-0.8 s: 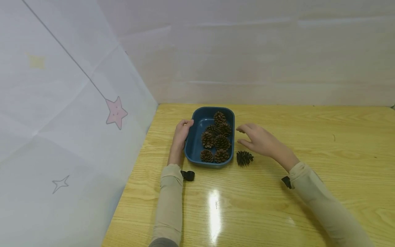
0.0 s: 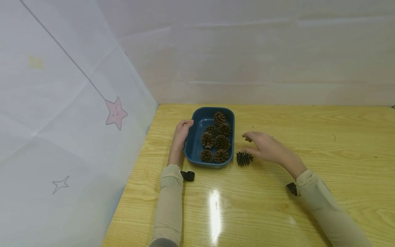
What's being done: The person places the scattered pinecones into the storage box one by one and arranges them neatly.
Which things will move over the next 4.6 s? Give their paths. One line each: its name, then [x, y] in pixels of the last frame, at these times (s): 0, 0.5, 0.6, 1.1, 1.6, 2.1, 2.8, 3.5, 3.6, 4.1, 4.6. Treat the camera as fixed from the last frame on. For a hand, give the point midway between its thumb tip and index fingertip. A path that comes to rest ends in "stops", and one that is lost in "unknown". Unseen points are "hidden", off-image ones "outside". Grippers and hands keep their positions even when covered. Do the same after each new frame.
dark brown pinecone: [244, 158] [244, 158] [244, 158] [244, 158] [245, 157] [248, 151] [250, 147] [250, 144] [250, 144] [250, 142] [249, 138]
right hand: [237, 143] [238, 149] [238, 150] [237, 155] [238, 158] [239, 152] [242, 148] [242, 144] [242, 144] [243, 143] [242, 139]

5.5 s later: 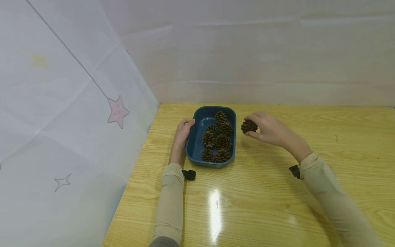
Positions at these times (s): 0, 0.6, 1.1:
dark brown pinecone: [249, 127] [245, 122] [243, 118]
right hand: [241, 127] [236, 123] [234, 120]

